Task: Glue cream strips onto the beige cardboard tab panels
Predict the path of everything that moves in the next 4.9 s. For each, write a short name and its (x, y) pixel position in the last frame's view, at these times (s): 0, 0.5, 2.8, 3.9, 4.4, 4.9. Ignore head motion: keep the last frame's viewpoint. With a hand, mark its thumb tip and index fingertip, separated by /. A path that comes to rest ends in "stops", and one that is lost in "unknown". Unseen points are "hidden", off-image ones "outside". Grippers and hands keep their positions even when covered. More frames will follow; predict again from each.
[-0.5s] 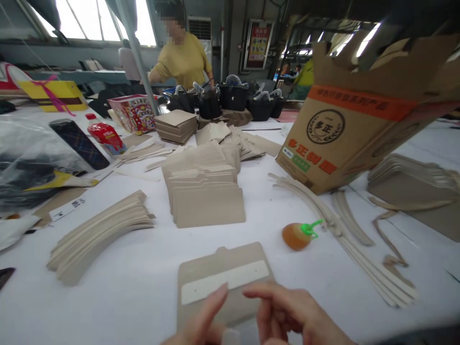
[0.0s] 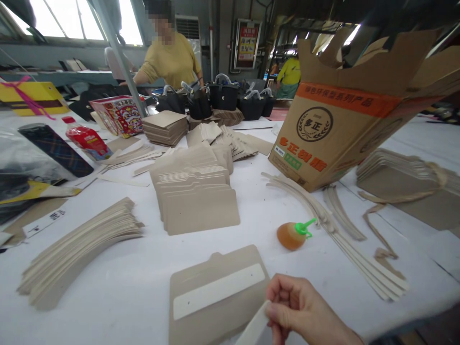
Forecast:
narrow cream strip: (253, 328) (215, 278) (217, 258) (218, 262) (215, 265) (215, 265)
right hand: (260, 304)/(268, 308) (253, 255)/(263, 266) (251, 248)/(260, 260) (257, 255)/(250, 256) unknown

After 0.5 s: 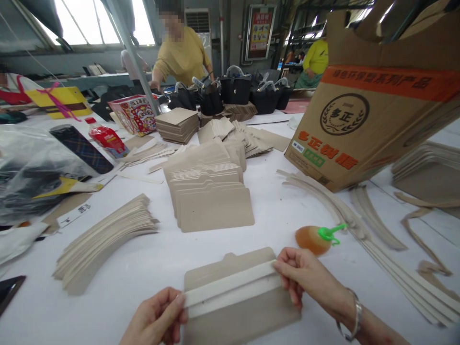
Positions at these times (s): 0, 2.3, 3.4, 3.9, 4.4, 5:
narrow cream strip: (230, 283) (232, 260) (233, 264) (229, 268) (229, 268) hidden
beige cardboard tab panel: (216, 209) (216, 209) (216, 209) (216, 209) (215, 209) (235, 284)
left hand: (184, 290)/(182, 314) (194, 272)/(186, 296) (192, 286)/(206, 281) (146, 256)/(155, 244) (184, 230)/(182, 218) (178, 287)/(175, 306)
right hand: (270, 260)/(281, 272) (267, 250)/(277, 264) (273, 259)/(266, 259) unknown

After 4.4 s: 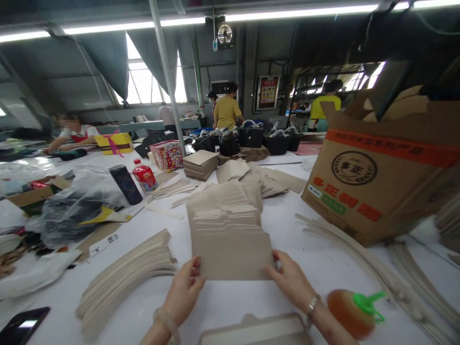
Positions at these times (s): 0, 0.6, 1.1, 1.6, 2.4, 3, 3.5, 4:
beige cardboard tab panel: (234, 255) outside outside stops
amber glue bottle with green nozzle: (351, 312) (351, 312) (351, 312) (352, 311) outside outside outside outside
left hand: (203, 276)/(200, 261) outside unknown
right hand: (271, 266)/(268, 255) (314, 334)/(314, 337) outside (347, 326)/(356, 304) outside outside outside outside

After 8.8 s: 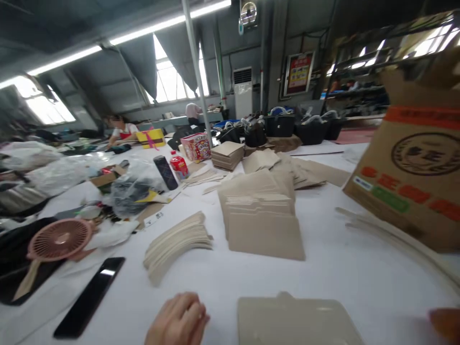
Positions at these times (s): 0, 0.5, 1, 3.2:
wide cream strip with holes: hidden hidden (245, 306) (294, 342)
left hand: (199, 302)/(201, 306) (199, 248)/(202, 251) (230, 311)/(239, 326) unknown

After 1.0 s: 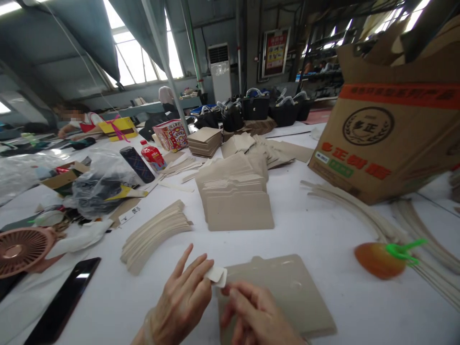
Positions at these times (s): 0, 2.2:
wide cream strip with holes: (216, 275) (261, 293)
right hand: (229, 286)/(223, 306) (311, 287)/(319, 302)

